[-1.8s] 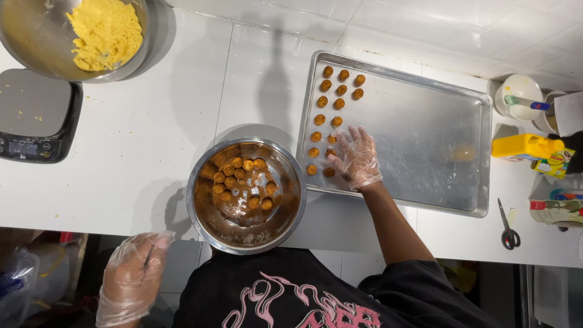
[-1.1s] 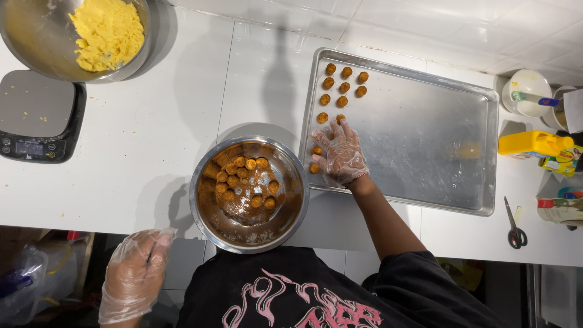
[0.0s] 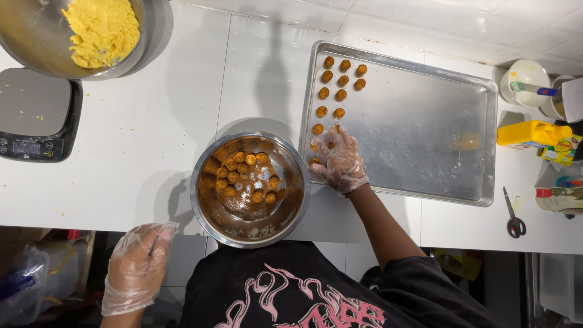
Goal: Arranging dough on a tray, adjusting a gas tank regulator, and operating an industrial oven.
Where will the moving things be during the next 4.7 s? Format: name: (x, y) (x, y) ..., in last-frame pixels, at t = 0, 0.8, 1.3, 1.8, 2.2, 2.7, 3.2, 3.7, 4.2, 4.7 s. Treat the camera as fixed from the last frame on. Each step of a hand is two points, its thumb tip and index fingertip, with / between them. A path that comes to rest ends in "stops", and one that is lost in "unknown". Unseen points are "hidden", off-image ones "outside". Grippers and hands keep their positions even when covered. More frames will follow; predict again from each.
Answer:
brown coated dough ball: (274, 182) (274, 182) (274, 182) (274, 182) (274, 182) (274, 182) hidden hidden hidden (368, 104)
left hand: (167, 235)/(171, 226) (168, 232)/(173, 225) (168, 228)/(175, 221) (167, 226)/(173, 219) (162, 229)/(168, 220) (162, 229)/(165, 218) (163, 205)/(162, 210) (150, 203)/(148, 210) (160, 201)/(166, 194) (171, 221)/(173, 214)
right hand: (312, 163)/(316, 141) (328, 166)/(336, 142) (332, 181)/(338, 157) (327, 184)/(334, 160) (321, 185)/(328, 158) (314, 181)/(323, 152) (270, 203)/(265, 172) (272, 197)/(279, 184) (261, 210)/(254, 189) (366, 115)/(364, 101)

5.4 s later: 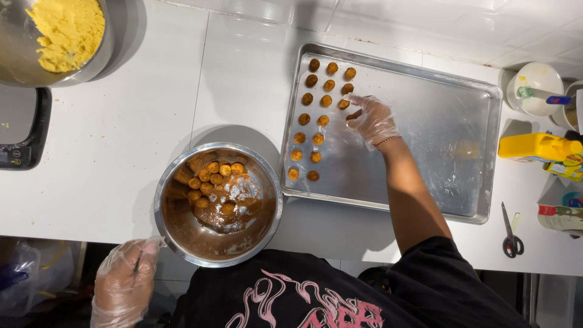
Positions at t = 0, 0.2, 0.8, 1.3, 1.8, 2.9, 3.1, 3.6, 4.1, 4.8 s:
brown coated dough ball: (353, 117) (343, 120) (342, 122) stops
brown coated dough ball: (228, 208) (228, 208) (228, 208) (228, 208) (228, 208) hidden hidden (335, 153) (334, 140) (335, 141)
left hand: (150, 251)/(157, 238) (154, 248)/(161, 237) (149, 254)/(152, 243) (152, 254)/(160, 242) (150, 255)/(157, 242) (75, 236)/(75, 244) (59, 237)/(63, 239) (74, 226)/(85, 221) (105, 241)/(112, 235) (101, 245)/(110, 235)
right hand: (349, 122)/(347, 96) (340, 125)/(341, 100) (351, 118)/(342, 96) (353, 117)/(342, 101) (347, 135)/(340, 117) (236, 218)/(242, 204) (237, 205)/(242, 205) (328, 158)/(336, 148) (334, 140)/(332, 132) (335, 144)/(337, 133)

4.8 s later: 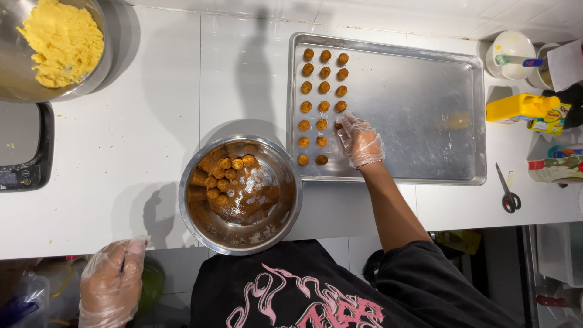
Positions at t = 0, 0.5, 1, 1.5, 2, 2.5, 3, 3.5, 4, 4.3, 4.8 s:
brown coated dough ball: hidden hidden hidden hidden hidden hidden (352, 138) (338, 143) stops
left hand: (136, 249)/(142, 240) (124, 252)/(132, 243) (85, 266)/(90, 271) (70, 253)/(76, 263) (83, 253)/(91, 245) (106, 245)/(114, 237) (130, 242)/(137, 237) (143, 249)/(149, 245) (136, 246)/(143, 242) (135, 242)/(137, 245) (94, 264)/(99, 266)
right hand: (339, 129)/(340, 118) (345, 118)/(347, 109) (252, 170)/(251, 160) (245, 170)/(247, 170) (241, 181)/(233, 171) (227, 194)/(223, 182) (345, 145)/(352, 129) (335, 150)/(337, 145) (340, 136)/(342, 137) (320, 141)/(321, 138) (240, 169)/(245, 160)

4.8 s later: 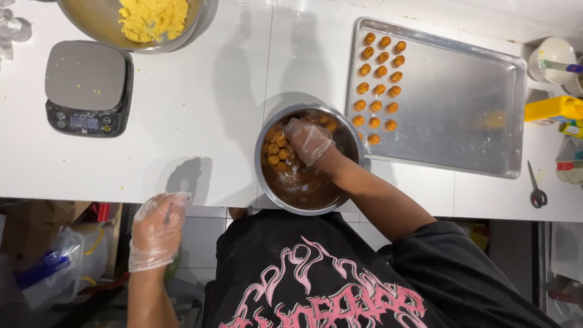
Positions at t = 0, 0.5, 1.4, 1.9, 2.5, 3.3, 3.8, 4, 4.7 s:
brown coated dough ball: hidden (337, 130) (380, 143) (385, 140) stops
brown coated dough ball: hidden hidden hidden hidden hidden hidden (399, 95) (436, 62) (402, 49)
left hand: (185, 201)/(186, 204) (188, 181)/(193, 178) (229, 184)/(231, 180) (224, 182)/(229, 176) (210, 178)/(209, 186) (172, 191)/(180, 187) (193, 183)/(198, 183) (218, 202)/(221, 191) (245, 212)/(241, 197)
right hand: (292, 140)/(297, 132) (331, 139)/(331, 130) (381, 137)/(376, 136) (386, 142)/(385, 137) (325, 142)/(323, 135) (289, 159)/(276, 149) (402, 102)/(400, 89) (427, 65)/(435, 55) (403, 54)/(402, 43)

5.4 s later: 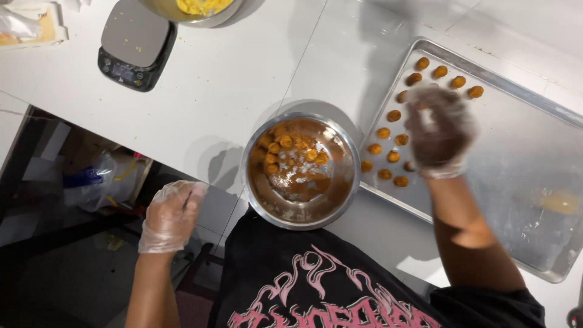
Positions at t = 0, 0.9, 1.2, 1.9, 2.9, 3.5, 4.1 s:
brown coated dough ball: hidden hidden hidden (278, 153) (291, 170) (309, 171) (462, 108)
brown coated dough ball: hidden hidden hidden (296, 160) (305, 178) (319, 181) hidden
left hand: (199, 194)/(202, 193) (123, 176)/(134, 173) (122, 164)/(132, 161) (154, 163)/(163, 159) (165, 173)/(173, 172) (178, 168)/(183, 164) (194, 200)/(203, 193)
right hand: (412, 98)/(415, 92) (268, 147)/(268, 154) (269, 154)/(266, 147) (290, 148)/(286, 142) (297, 158)/(285, 157) (315, 169)/(306, 159) (457, 111)/(461, 102)

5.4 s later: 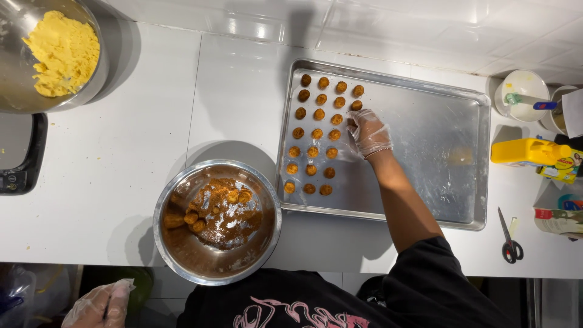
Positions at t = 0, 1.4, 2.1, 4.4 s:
brown coated dough ball: (352, 122) (341, 129) stops
brown coated dough ball: hidden hidden (203, 211) (343, 145)
left hand: (118, 289)/(133, 282) (53, 290)/(55, 299) (43, 281)/(54, 272) (33, 297)/(42, 293)
right hand: (352, 127)/(349, 116) (248, 196)/(248, 187) (189, 224)/(189, 210) (229, 221)/(234, 222)

